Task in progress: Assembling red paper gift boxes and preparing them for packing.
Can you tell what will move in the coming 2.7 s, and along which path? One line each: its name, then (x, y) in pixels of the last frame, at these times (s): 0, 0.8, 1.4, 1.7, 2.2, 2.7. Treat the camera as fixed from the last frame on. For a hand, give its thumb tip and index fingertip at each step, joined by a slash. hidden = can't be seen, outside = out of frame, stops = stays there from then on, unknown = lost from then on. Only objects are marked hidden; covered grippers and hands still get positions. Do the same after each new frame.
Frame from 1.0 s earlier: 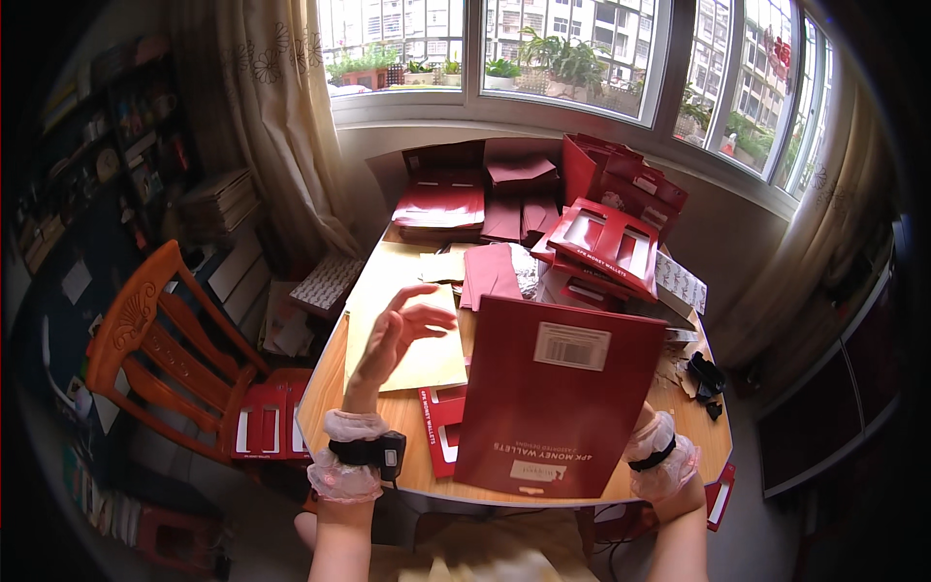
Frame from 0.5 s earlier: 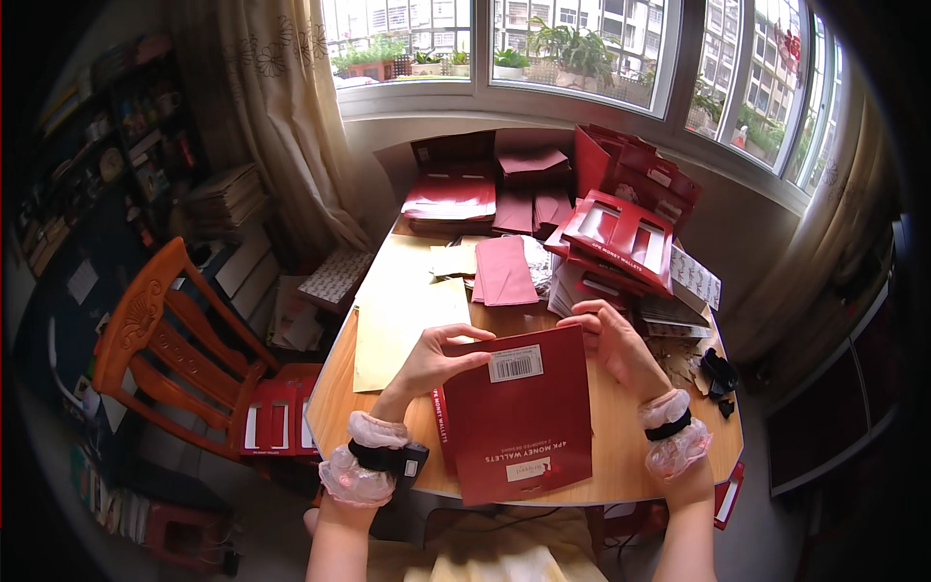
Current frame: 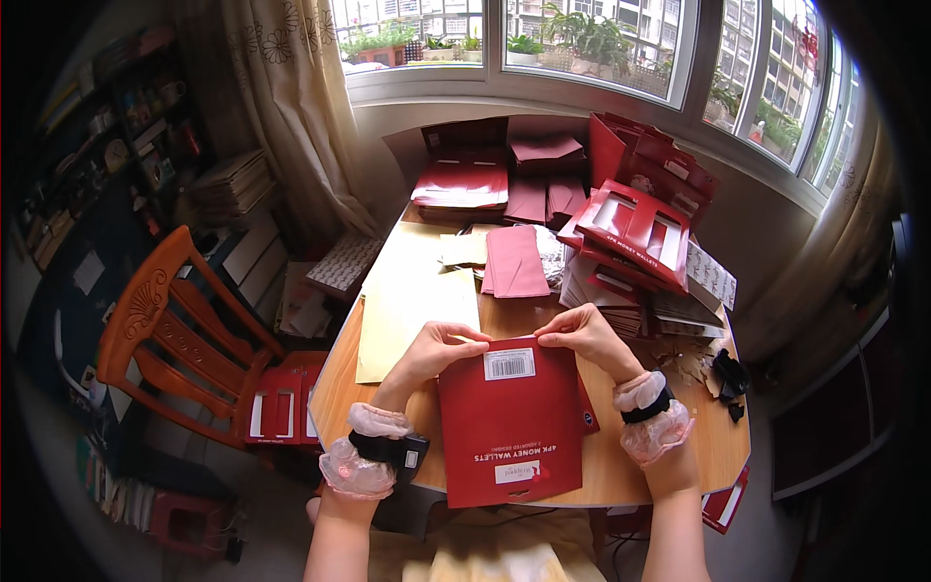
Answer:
red money wallets cardboard package: (511, 419) (533, 429) stops
gold paper sheet: (417, 323) (428, 329) (400, 295) (438, 289) (511, 284) (509, 289)
left hand: (485, 345)/(488, 340) (420, 354)/(358, 309) (370, 297)/(357, 279) (404, 297)/(410, 279) (408, 290)/(442, 283) (469, 315)/(464, 295)
right hand: (540, 339)/(536, 337) (543, 346)/(544, 341) (538, 329)/(538, 323) (526, 319)/(527, 295) (545, 300)/(549, 277) (540, 306)/(568, 282)

